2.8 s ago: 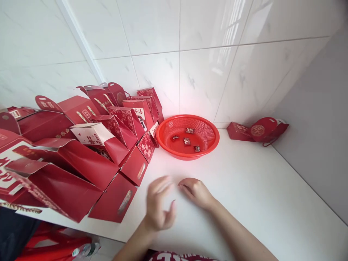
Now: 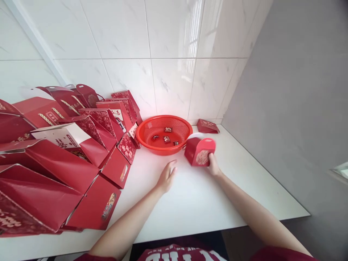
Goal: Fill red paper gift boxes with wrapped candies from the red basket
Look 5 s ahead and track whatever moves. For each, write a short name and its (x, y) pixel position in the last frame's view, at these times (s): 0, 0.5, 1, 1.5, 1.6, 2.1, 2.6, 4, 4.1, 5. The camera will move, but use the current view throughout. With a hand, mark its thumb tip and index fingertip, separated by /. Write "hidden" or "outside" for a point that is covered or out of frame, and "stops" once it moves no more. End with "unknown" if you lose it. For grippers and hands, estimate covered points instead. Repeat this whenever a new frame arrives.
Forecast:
red gift box with cord handle: (200, 151) (170, 174) (168, 165) (171, 166) (173, 167) (177, 170) (177, 170) (180, 171) stops
dark red candy packet: (167, 139) (167, 139) (167, 139) (167, 131) (165, 131) (178, 153) (177, 168) (185, 164) (184, 165) (180, 176)
left hand: (176, 169)/(177, 161) (164, 176)/(159, 157) (171, 185)/(159, 169) (170, 183)/(163, 164) (171, 182)/(164, 163) (151, 165)/(146, 146) (167, 156)/(171, 149) (166, 171)/(174, 157) (166, 170)/(173, 157) (174, 169)/(174, 158)
right hand: (206, 155)/(199, 150) (192, 149)/(189, 144) (164, 137)/(161, 132) (163, 135)/(164, 134) (164, 134)/(164, 133) (178, 155)/(179, 156) (182, 169)/(180, 172) (189, 163)/(192, 165) (188, 164)/(191, 166) (206, 139)/(204, 134)

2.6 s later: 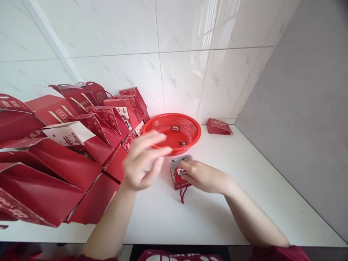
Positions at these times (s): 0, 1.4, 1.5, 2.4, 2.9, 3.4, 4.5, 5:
red gift box with cord handle: (182, 174) (184, 175) (184, 174) (187, 175) (187, 174) (185, 174) (184, 173) (175, 169)
dark red candy packet: (181, 172) (190, 168) (189, 169) (177, 172) stops
left hand: (169, 161)/(174, 153) (169, 173)/(178, 159) (169, 172)/(178, 159) (178, 172)/(179, 160) (179, 171)/(179, 160) (177, 173)/(179, 160) (176, 173)/(178, 160) (164, 169)/(170, 157)
right hand: (185, 175)/(184, 178) (194, 168)/(197, 170) (193, 168)/(196, 171) (216, 142)/(214, 136) (212, 143)/(211, 139) (181, 138)/(180, 133) unknown

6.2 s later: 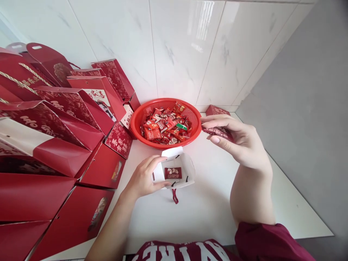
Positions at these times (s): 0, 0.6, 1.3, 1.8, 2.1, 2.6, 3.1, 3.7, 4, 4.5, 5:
red gift box with cord handle: (174, 170) (174, 169) (177, 167) (177, 166) (176, 167) (176, 169) (174, 169) (179, 166) (180, 166) (179, 170) (174, 173)
dark red candy packet: (217, 133) (187, 148) (165, 167) (165, 165) (161, 162) (163, 171) hidden hidden hidden hidden hidden
left hand: (170, 182)/(167, 160) (168, 175)/(168, 156) (165, 169)/(165, 164) (166, 168)/(164, 164) (163, 166)/(162, 162) (168, 173)/(166, 169) (166, 171)/(163, 155) (168, 168)/(170, 161) (167, 168)/(169, 159) (163, 167)/(168, 160) (157, 168)/(163, 168)
right hand: (211, 138)/(204, 127) (186, 154)/(179, 146) (217, 209)/(209, 198) unknown

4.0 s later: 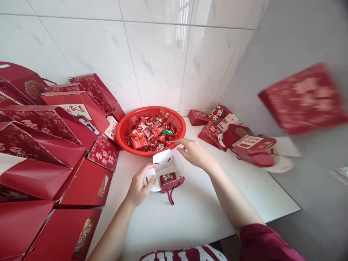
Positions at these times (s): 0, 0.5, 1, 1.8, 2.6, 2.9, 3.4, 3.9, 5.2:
red gift box with cord handle: (169, 173) (168, 176) (163, 179) (166, 185) (163, 181) (162, 181) (159, 175) stops
red and white wrapped candy: hidden hidden hidden hidden (161, 134) (162, 118) hidden hidden hidden
left hand: (156, 176)/(158, 167) (152, 176)/(156, 167) (146, 178)/(152, 177) (147, 186)/(159, 176) (144, 184)/(154, 171) (148, 183)/(157, 171) (147, 178)/(153, 165) (145, 178)/(151, 164) (147, 175)/(153, 165)
right hand: (179, 148)/(174, 146) (171, 140)/(170, 144) unknown

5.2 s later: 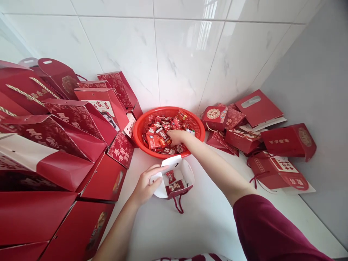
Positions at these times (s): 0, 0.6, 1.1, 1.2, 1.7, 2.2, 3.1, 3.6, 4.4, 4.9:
orange-red wrapped candy: hidden hidden hidden hidden hidden (169, 139) (183, 155) (170, 178) hidden hidden
left hand: (162, 177)/(168, 166) (163, 177)/(170, 167) (165, 177)/(170, 167) (165, 177)/(170, 168) (165, 178)/(171, 167) (165, 178)/(171, 168) (162, 176)/(167, 166) (152, 173)/(158, 163) (163, 175)/(165, 177) (163, 178)/(162, 184)
right hand: (172, 145)/(167, 136) (170, 144)/(166, 137) (171, 135)/(166, 135) (171, 133)/(166, 131) (165, 135)/(167, 136) (169, 145)/(166, 143) (180, 163)/(187, 171) (192, 167)/(191, 165) (266, 220)/(265, 192) unknown

